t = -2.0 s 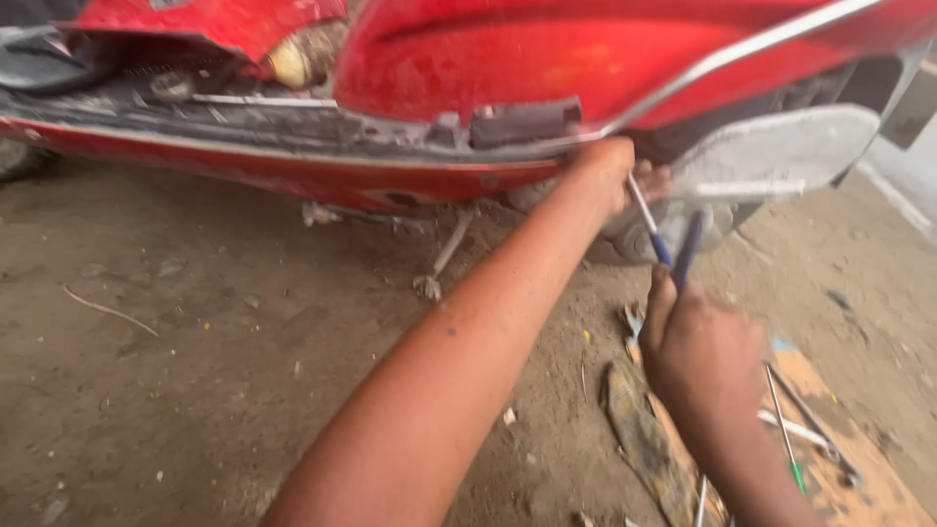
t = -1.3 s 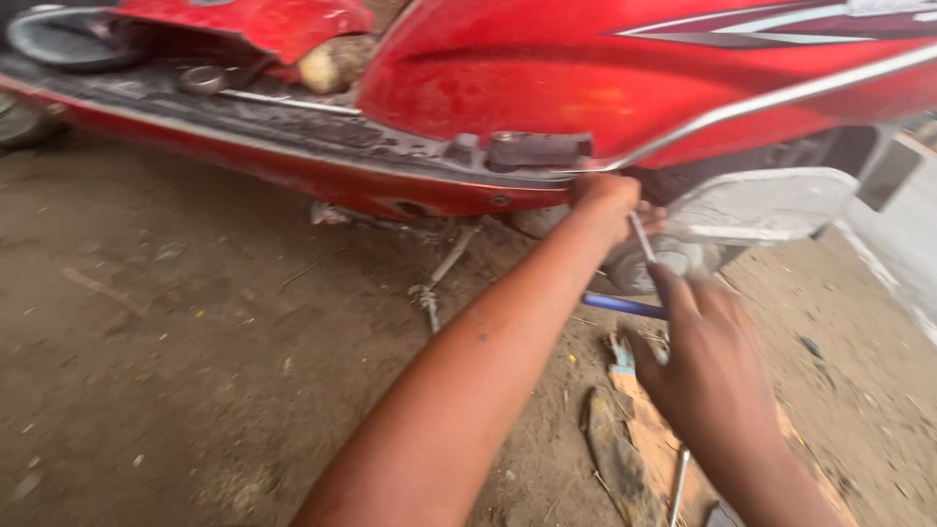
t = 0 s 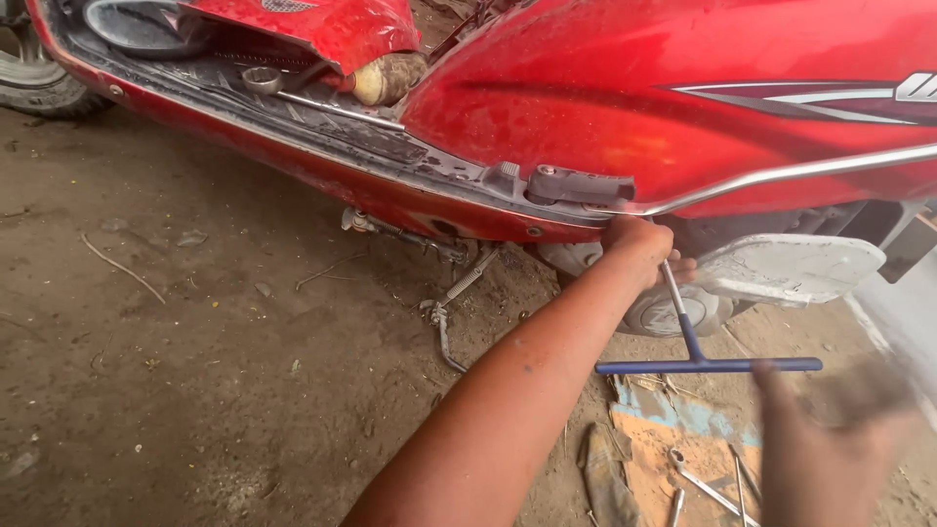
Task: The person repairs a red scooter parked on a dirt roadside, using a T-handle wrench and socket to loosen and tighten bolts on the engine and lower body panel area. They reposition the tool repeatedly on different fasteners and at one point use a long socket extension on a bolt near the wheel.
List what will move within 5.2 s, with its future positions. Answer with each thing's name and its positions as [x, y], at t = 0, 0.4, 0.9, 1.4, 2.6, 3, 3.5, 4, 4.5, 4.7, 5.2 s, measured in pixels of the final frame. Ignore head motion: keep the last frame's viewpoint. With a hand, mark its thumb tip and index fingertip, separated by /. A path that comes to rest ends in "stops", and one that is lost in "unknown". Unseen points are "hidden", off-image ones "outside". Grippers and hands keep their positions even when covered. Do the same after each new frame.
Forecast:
blue T-handle socket wrench: [684, 318] [685, 305] [687, 309] [697, 334] [671, 312] [684, 305] [690, 318] [681, 321] [669, 321] [673, 316] [683, 327]
right hand: [761, 345]/[749, 338] [723, 311]/[706, 314] [702, 349]/[736, 320] unknown

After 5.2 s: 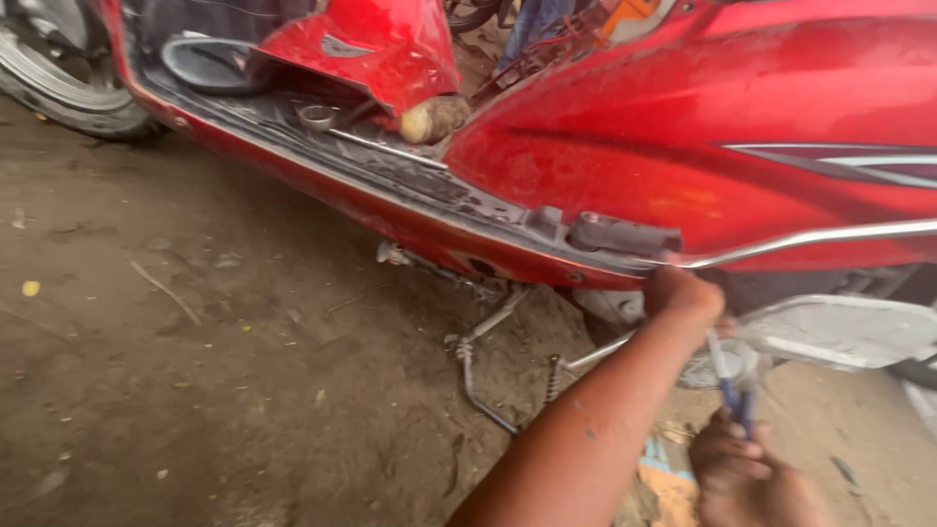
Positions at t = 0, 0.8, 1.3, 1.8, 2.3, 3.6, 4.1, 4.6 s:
blue T-handle socket wrench: [723, 378] [692, 381] [705, 378] [615, 361] [635, 354] [621, 332] [583, 241] [676, 350]
left hand: [700, 281]/[685, 269] [704, 298]/[696, 270] [693, 304]/[684, 290] [648, 297]/[640, 306] [634, 279]/[630, 283] [636, 255]/[626, 267] [621, 228]/[621, 240] [615, 236]/[617, 248]
right hand: [802, 433]/[741, 442] [794, 435]/[750, 442] [716, 408]/[735, 398] [635, 400]/[628, 383] [664, 429]/[687, 415] [657, 406]/[669, 396] unknown

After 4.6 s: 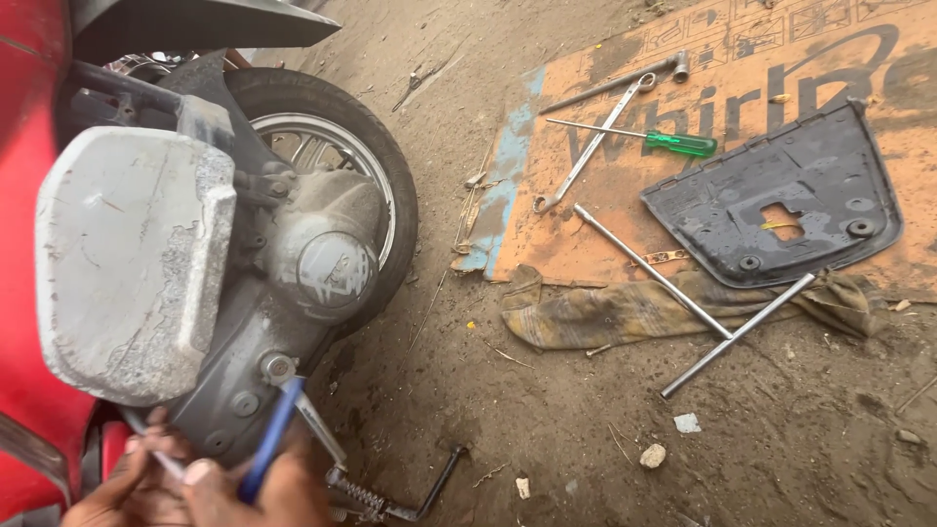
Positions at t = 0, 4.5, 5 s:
left hand: [137, 446]/[165, 420] [177, 437]/[148, 432] [115, 436]/[97, 425]

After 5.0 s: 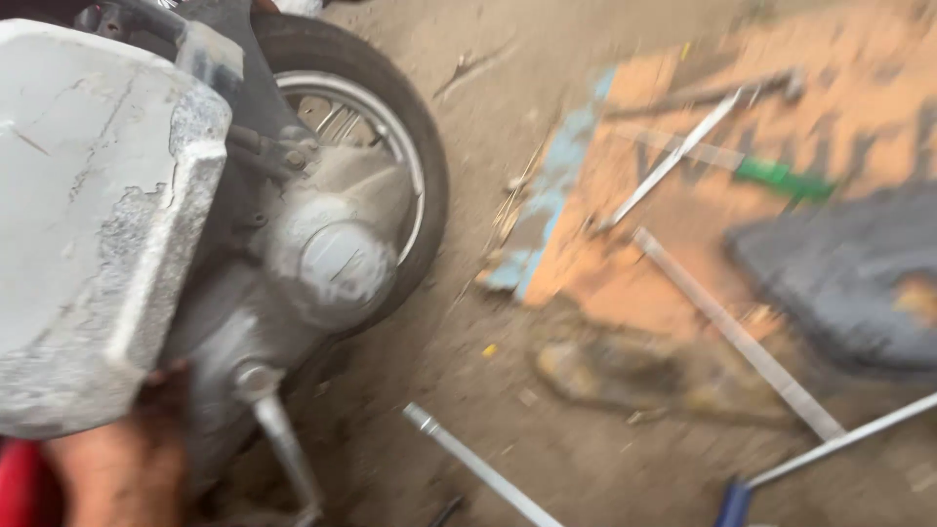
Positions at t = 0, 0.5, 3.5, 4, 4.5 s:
blue T-handle socket wrench: hidden [628, 418] [892, 201] stops
silver T-handle socket wrench: [754, 351] [754, 351] [723, 260] [673, 308] [676, 323]
left hand: [103, 358]/[89, 342] [139, 359]/[87, 326] [452, 246]/[482, 236] [456, 256]/[473, 251] [448, 220]/[464, 218]

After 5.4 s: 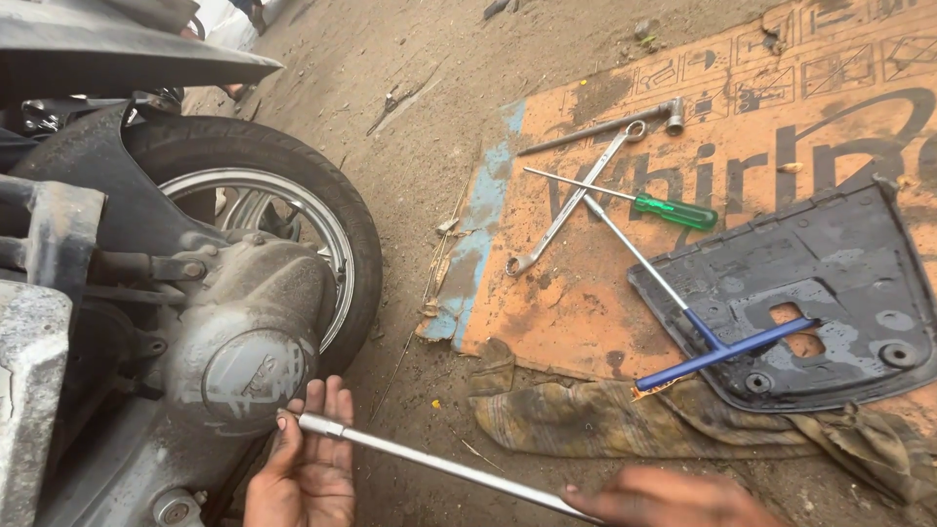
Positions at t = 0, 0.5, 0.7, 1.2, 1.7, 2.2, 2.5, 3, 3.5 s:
silver T-handle socket wrench: [466, 473] [320, 442] [316, 432] [375, 446] [618, 342] [615, 340] [615, 349] [617, 343] [624, 345]
small metal bolt: hidden [189, 372] [185, 367] [175, 355] [167, 344] [161, 343] [164, 349] [164, 349] hidden
left hand: [278, 415]/[297, 403] [182, 393]/[207, 377] [176, 382]/[196, 370] [148, 378]/[161, 367] [166, 358]/[182, 355] [173, 351]/[170, 351] [177, 373]/[196, 359] [169, 354]/[160, 357] [176, 354]/[168, 353]
right hand: outside/[573, 504] [415, 515]/[390, 472] [380, 496]/[360, 455] [526, 507]/[496, 468] [696, 417]/[673, 375] [679, 414]/[659, 381] [683, 421]/[655, 388] [679, 420]/[651, 385] [678, 409]/[654, 379]

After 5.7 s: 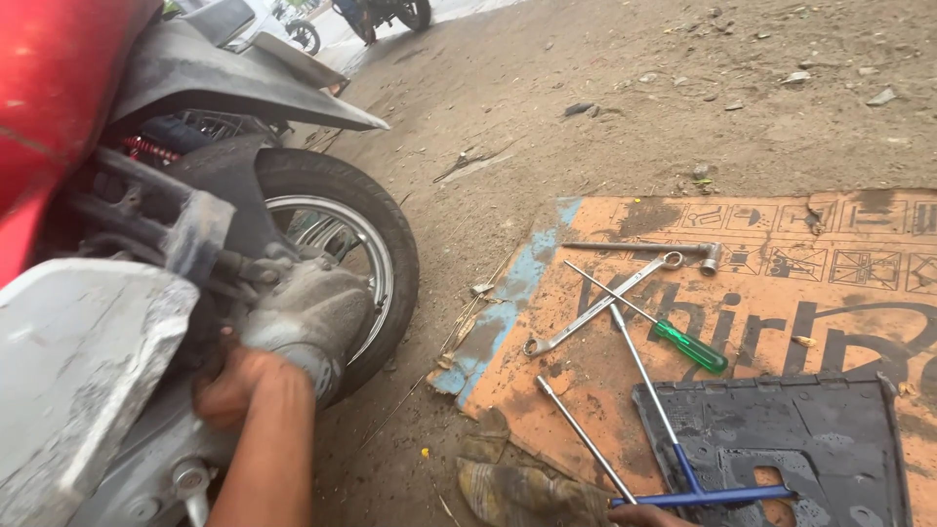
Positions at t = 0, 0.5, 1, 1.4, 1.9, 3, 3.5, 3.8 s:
silver T-handle socket wrench: hidden hidden [357, 404] [313, 386] [334, 402] [329, 414] [337, 411] [345, 402]
left hand: [234, 342]/[235, 361] [248, 346]/[239, 368] [236, 346]/[252, 344] [270, 351]/[284, 345] [280, 362]/[300, 352] [292, 367]/[303, 361] [299, 353]/[308, 352] [295, 363]/[309, 361]

